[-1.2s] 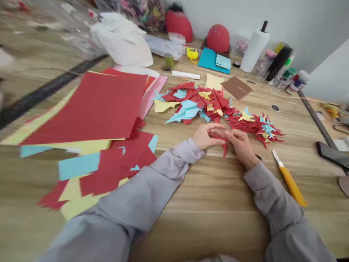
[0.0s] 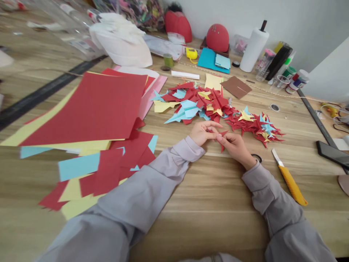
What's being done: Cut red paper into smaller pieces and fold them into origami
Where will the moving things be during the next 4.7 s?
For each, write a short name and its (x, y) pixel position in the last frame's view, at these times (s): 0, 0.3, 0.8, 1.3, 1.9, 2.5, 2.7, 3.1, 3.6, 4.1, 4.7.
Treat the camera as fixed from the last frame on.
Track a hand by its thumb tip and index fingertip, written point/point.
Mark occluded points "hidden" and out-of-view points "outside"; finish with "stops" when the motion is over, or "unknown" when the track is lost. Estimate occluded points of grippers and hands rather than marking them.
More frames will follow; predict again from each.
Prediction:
small red origami piece: (222, 139) (223, 139) (222, 135) (223, 136) (217, 130) stops
left hand: (221, 137)/(222, 128) (222, 136)/(222, 127) (224, 135)/(221, 126) (225, 139)/(222, 129) (224, 136)/(221, 124) (222, 131)/(217, 124) (222, 130)/(215, 123) (222, 128)/(215, 122) (220, 126)/(214, 107) (223, 129)/(221, 125) (221, 126)/(219, 123)
right hand: (217, 137)/(226, 147) (218, 136)/(226, 148) (217, 139)/(224, 150) (217, 139)/(226, 151) (216, 139)/(223, 149) (215, 139)/(226, 148) (214, 140)/(225, 148) (219, 137)/(227, 144) (222, 133)/(223, 140) stops

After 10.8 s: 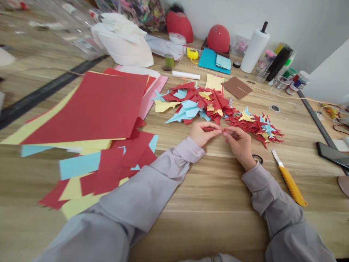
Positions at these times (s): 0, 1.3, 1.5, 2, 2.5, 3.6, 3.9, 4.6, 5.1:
left hand: (224, 132)/(222, 131) (223, 130)/(220, 129) (222, 129)/(219, 127) (221, 128)/(218, 126) (223, 136)/(220, 133) (222, 133)/(219, 129) (220, 129)/(216, 126) (222, 132)/(219, 129) (221, 131)/(219, 127)
right hand: (223, 133)/(224, 130) (222, 133)/(224, 132) (224, 133)/(226, 132) (221, 135)/(224, 138) (225, 130)/(225, 134) (223, 132)/(223, 139) (222, 134)/(223, 140) (222, 135)/(223, 135) (226, 134)/(225, 134)

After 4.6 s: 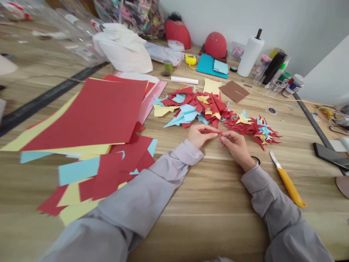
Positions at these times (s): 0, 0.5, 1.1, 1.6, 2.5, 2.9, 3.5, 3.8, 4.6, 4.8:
left hand: (220, 135)/(217, 131) (219, 134)/(217, 130) (220, 134)/(217, 130) (221, 137)/(219, 134) (222, 132)/(220, 134) (215, 125)/(217, 127) (222, 136)/(219, 131) (223, 135)/(220, 130) (221, 139)/(218, 137) (220, 138)/(217, 136)
right hand: (220, 137)/(221, 137) (224, 137)/(223, 136) (223, 137)/(223, 144) (225, 132)/(226, 133) (219, 138)/(221, 142) (225, 135)/(225, 139) (236, 126)/(230, 129) (227, 132)/(230, 128) (221, 138)/(223, 133) (220, 138)/(224, 132)

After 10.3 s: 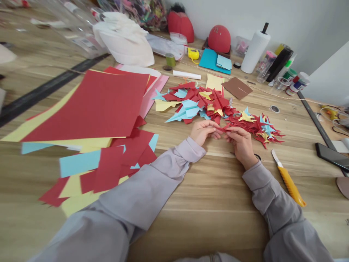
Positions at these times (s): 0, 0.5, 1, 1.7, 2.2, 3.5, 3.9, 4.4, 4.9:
left hand: (218, 130)/(218, 128) (216, 129)/(219, 127) (214, 129)/(219, 128) (226, 133)/(224, 129) (224, 134)/(223, 131) (225, 135)/(221, 120) (225, 134)/(220, 122) stops
right hand: (227, 133)/(227, 130) (227, 133)/(227, 129) (227, 133)/(227, 129) (227, 134)/(228, 130) (226, 134)/(227, 133) (225, 134)/(227, 133) (225, 132)/(229, 133) (225, 132)/(230, 132) (222, 133)/(224, 136)

